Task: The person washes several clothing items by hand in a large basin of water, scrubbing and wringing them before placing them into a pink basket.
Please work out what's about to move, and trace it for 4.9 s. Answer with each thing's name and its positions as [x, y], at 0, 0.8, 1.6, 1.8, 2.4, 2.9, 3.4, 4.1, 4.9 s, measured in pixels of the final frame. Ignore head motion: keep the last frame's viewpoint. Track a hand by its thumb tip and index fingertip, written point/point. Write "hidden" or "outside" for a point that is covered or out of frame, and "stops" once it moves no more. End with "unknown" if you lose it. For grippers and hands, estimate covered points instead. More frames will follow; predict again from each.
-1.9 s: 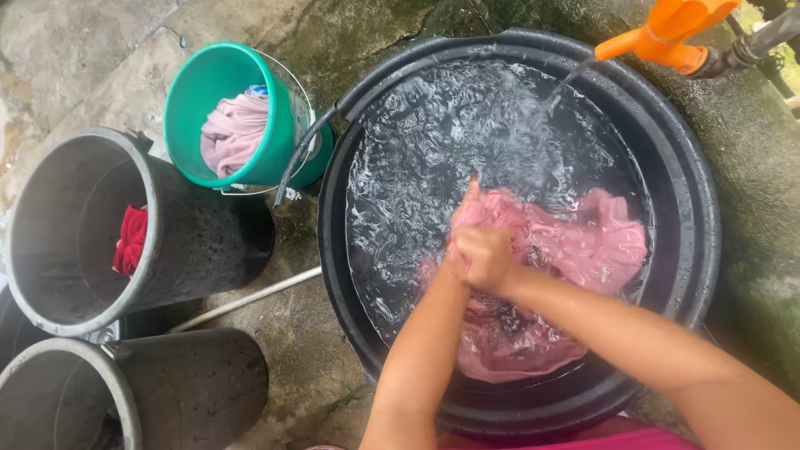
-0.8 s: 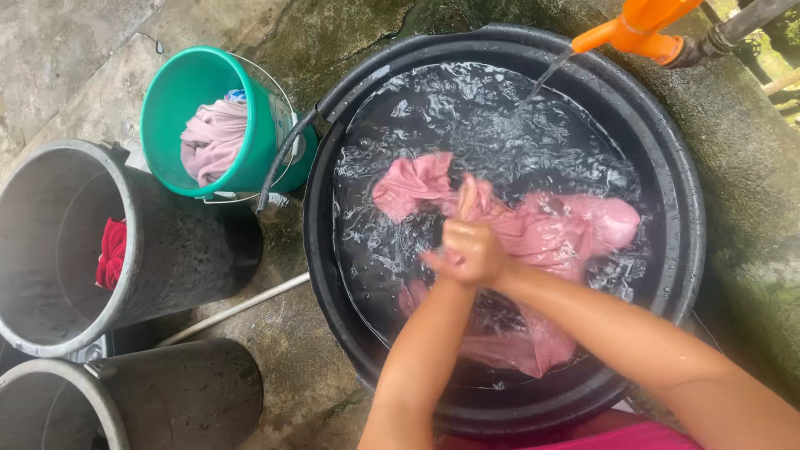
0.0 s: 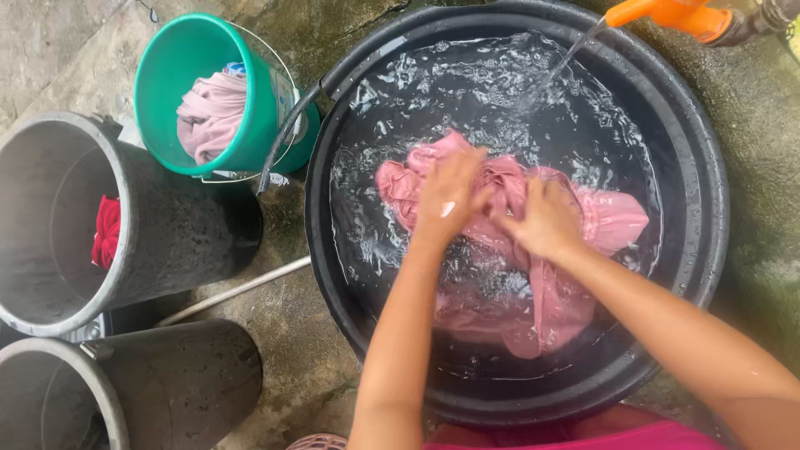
pink garment: [515, 231] [509, 228] [504, 234] [508, 227] [481, 204] [483, 209] [483, 204] [442, 198] [459, 200]
left hand: [481, 185]/[474, 157] [472, 178]/[493, 176] [483, 201]/[469, 180] [480, 171]/[484, 156] [459, 176]/[470, 171] [489, 195]/[503, 187] [498, 204]/[484, 177] [458, 169]/[478, 170] [477, 189]/[456, 163]
right hand: [506, 212]/[534, 193] [463, 204]/[472, 206] [514, 172]/[506, 167] [505, 164]/[505, 150] [439, 258]/[442, 240] [487, 171]/[505, 173] [505, 172]/[497, 170] [442, 251]/[461, 235] [538, 152]/[547, 137]

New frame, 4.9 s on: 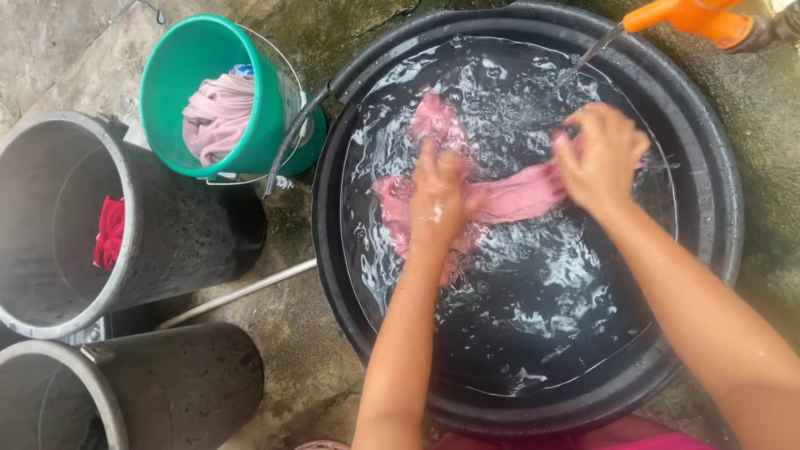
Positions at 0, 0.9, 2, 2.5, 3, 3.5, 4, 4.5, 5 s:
pink garment: [469, 200] [443, 201] [449, 211] [455, 205] [495, 205] [514, 210] [498, 200] [478, 204] [491, 206]
left hand: [488, 189]/[467, 163] [478, 176]/[493, 181] [487, 194]/[516, 207] [474, 188]/[500, 175] [482, 185]/[477, 156] [438, 246]/[425, 201] [444, 224]/[443, 216] [476, 203]/[497, 200] [478, 226]/[474, 218]
right hand: [550, 153]/[559, 137] [458, 230]/[474, 227] [499, 201]/[508, 203] [455, 257]/[476, 255] [533, 165]/[539, 131] [578, 177]/[585, 129] [521, 209]/[513, 180] [468, 214]/[471, 208] [539, 161]/[550, 138]

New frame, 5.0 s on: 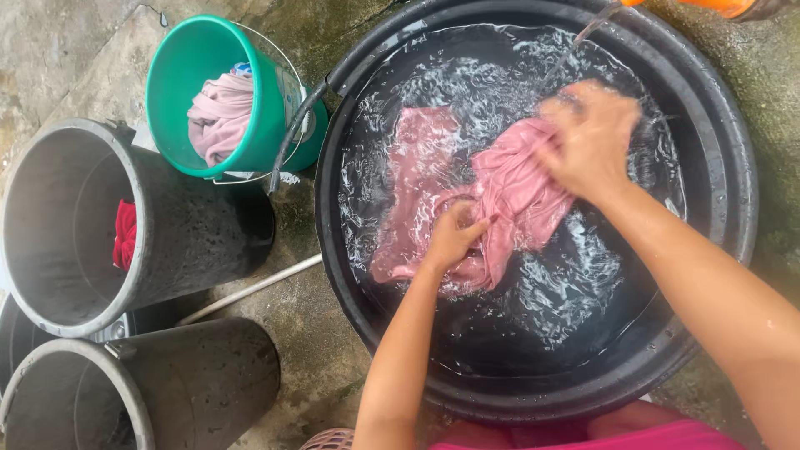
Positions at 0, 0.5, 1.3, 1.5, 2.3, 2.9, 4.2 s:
pink garment: [494, 194] [456, 209] [519, 206] [523, 219] [513, 216] [528, 204] [512, 219]
left hand: [483, 215]/[478, 207] [477, 176]/[495, 173] [524, 259]/[522, 259] [498, 200]/[499, 179] [481, 179]/[487, 176] [477, 227]/[462, 202] [465, 222]/[451, 220]
right hand: [541, 145]/[550, 121] [447, 248]/[470, 242] [591, 163]/[610, 162] [537, 179]/[533, 161] [501, 175]/[511, 178] [567, 200]/[564, 194] [547, 163]/[543, 159]

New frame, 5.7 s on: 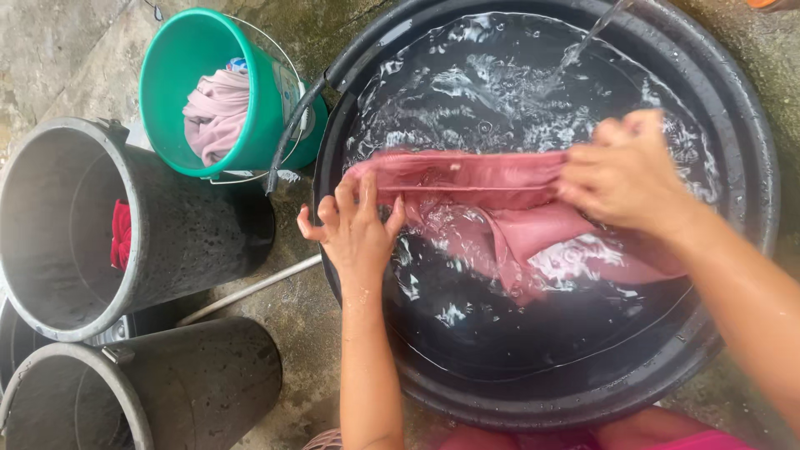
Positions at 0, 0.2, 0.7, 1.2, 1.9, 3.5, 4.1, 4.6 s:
pink garment: [506, 206] [521, 206] [512, 214] [538, 210] [545, 228] [462, 195] [571, 227] [591, 249]
left hand: [399, 194]/[369, 176] [412, 211]/[380, 200] [451, 213]/[452, 198] [478, 196]/[453, 166] [555, 116]/[578, 58] outside [511, 167]/[479, 146] [607, 224]/[573, 184]
right hand: [559, 190]/[579, 192] [596, 151]/[623, 147] [507, 199]/[512, 179] [548, 133]/[555, 113] [567, 80]/[582, 20] [519, 160]/[529, 143] [624, 147]/[572, 74] [597, 198]/[575, 125]

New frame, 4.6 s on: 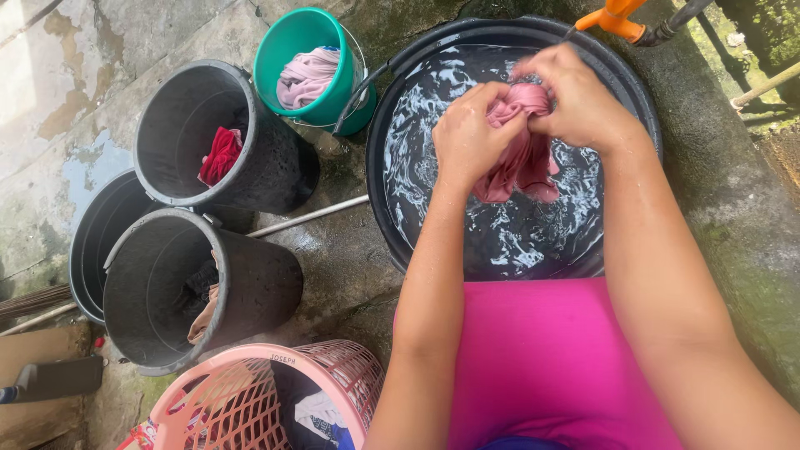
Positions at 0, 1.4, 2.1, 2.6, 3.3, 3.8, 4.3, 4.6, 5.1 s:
pink garment: [520, 140] [517, 123] [512, 169] [491, 136] [529, 114] [487, 125] [496, 124] [511, 109] [526, 105]
left hand: [525, 115]/[512, 96] [478, 72]/[464, 51] [451, 96]/[454, 92] [445, 129]/[453, 144] [418, 148]/[439, 117] [454, 87]/[461, 84] [421, 76]/[437, 42] [477, 120]/[491, 116] [481, 103]/[487, 90]
right hand: [528, 122]/[516, 72] [507, 112]/[533, 82] [493, 190]/[491, 178] [516, 134]/[507, 115] [603, 85]/[597, 70] [507, 145]/[502, 123] [489, 119]/[496, 93] [514, 105]/[522, 70] [557, 77]/[562, 68]

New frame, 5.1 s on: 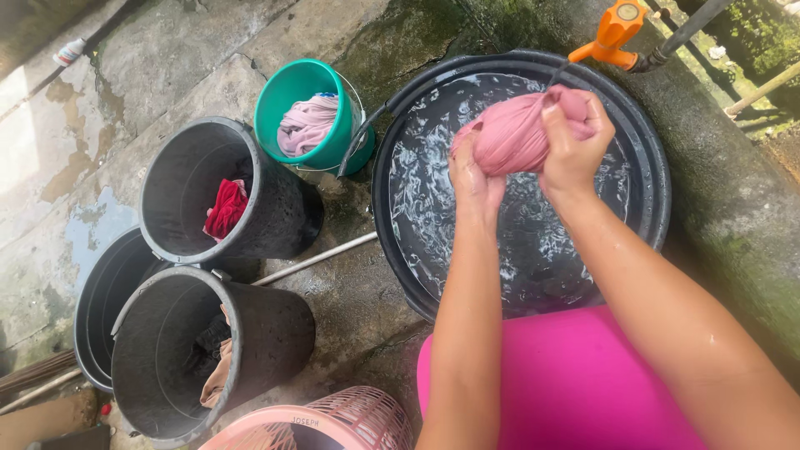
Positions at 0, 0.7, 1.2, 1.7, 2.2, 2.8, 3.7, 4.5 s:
pink garment: [519, 131] [501, 151] [520, 183] [522, 182] [531, 180] [491, 162] [198, 294] [226, 313]
white garment: outside outside outside outside outside outside outside [347, 408]
left hand: [473, 131]/[478, 118] [492, 131]/[471, 132] [551, 228]/[575, 217] [555, 238]/[572, 228] [555, 236]/[577, 222] [463, 152]/[455, 147] [169, 353]/[130, 376] [397, 386]/[370, 386]
right hand: [547, 103]/[552, 94] [542, 107]/[500, 121] [513, 156]/[511, 162] [508, 170]/[515, 169] [515, 148]/[518, 158] [520, 124]/[505, 127] [192, 258]/[203, 260] [358, 365]/[358, 361]

